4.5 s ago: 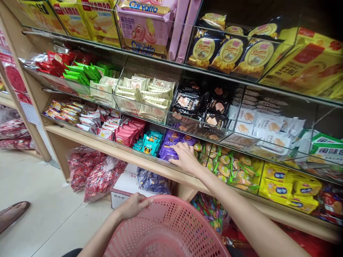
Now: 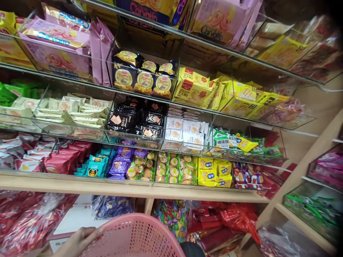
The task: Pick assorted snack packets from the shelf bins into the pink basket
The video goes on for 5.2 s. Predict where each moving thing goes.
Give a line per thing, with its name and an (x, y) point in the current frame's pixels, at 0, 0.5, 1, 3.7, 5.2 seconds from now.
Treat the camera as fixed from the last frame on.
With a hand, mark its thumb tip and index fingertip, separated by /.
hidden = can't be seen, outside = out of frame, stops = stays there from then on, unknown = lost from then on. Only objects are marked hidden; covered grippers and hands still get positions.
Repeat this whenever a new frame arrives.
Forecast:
pink plastic basket: (134, 241) outside outside hidden hidden

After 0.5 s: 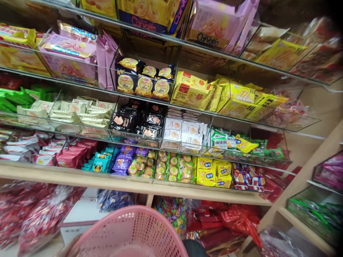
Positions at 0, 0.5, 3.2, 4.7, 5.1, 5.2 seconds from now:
green and white cracker packets: (220, 141) (220, 141) (220, 141) (221, 136) (224, 131) (221, 133)

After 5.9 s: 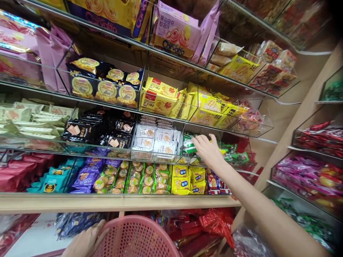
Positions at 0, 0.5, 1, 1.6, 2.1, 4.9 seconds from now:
pink plastic basket: (134, 240) outside outside outside outside (135, 235)
green and white cracker packets: (191, 145) (183, 183) outside outside outside hidden
right hand: (198, 147)/(191, 141) (180, 193)/(180, 178) outside outside outside (205, 155)/(202, 144)

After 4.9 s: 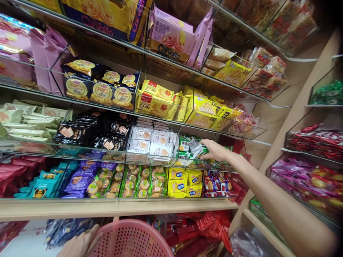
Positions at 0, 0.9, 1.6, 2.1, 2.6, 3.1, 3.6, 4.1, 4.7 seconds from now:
pink plastic basket: (130, 241) outside outside outside outside outside (130, 248) (129, 243) (130, 243)
green and white cracker packets: (197, 148) (133, 250) outside outside outside outside hidden hidden hidden
green and white cracker packets: hidden hidden hidden hidden hidden (186, 146) (190, 147) (190, 145) (195, 144)
left hand: (95, 240)/(99, 231) (101, 236)/(97, 233) (101, 235)/(98, 234) (101, 236)/(97, 234) (100, 235)/(98, 235) (94, 240)/(99, 231) stops
right hand: (201, 158)/(198, 146) outside/(134, 247) outside outside outside (147, 215)/(143, 205) (194, 148)/(193, 141) (192, 149)/(192, 138) (196, 144)/(198, 137)

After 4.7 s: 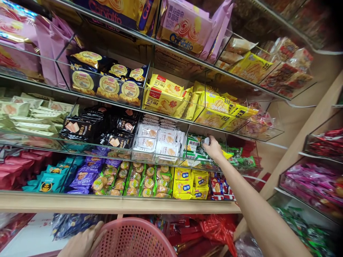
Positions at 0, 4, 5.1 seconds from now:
pink plastic basket: (133, 241) hidden outside
green and white cracker packets: (203, 143) (200, 145) outside
right hand: (204, 144)/(206, 136) (198, 147)/(203, 136) outside

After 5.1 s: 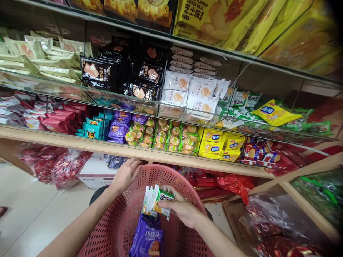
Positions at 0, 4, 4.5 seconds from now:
green and white cracker packets: (159, 201) (154, 211) (153, 211)
left hand: (142, 166)/(143, 165) (143, 200)/(162, 216) (140, 200)/(162, 219)

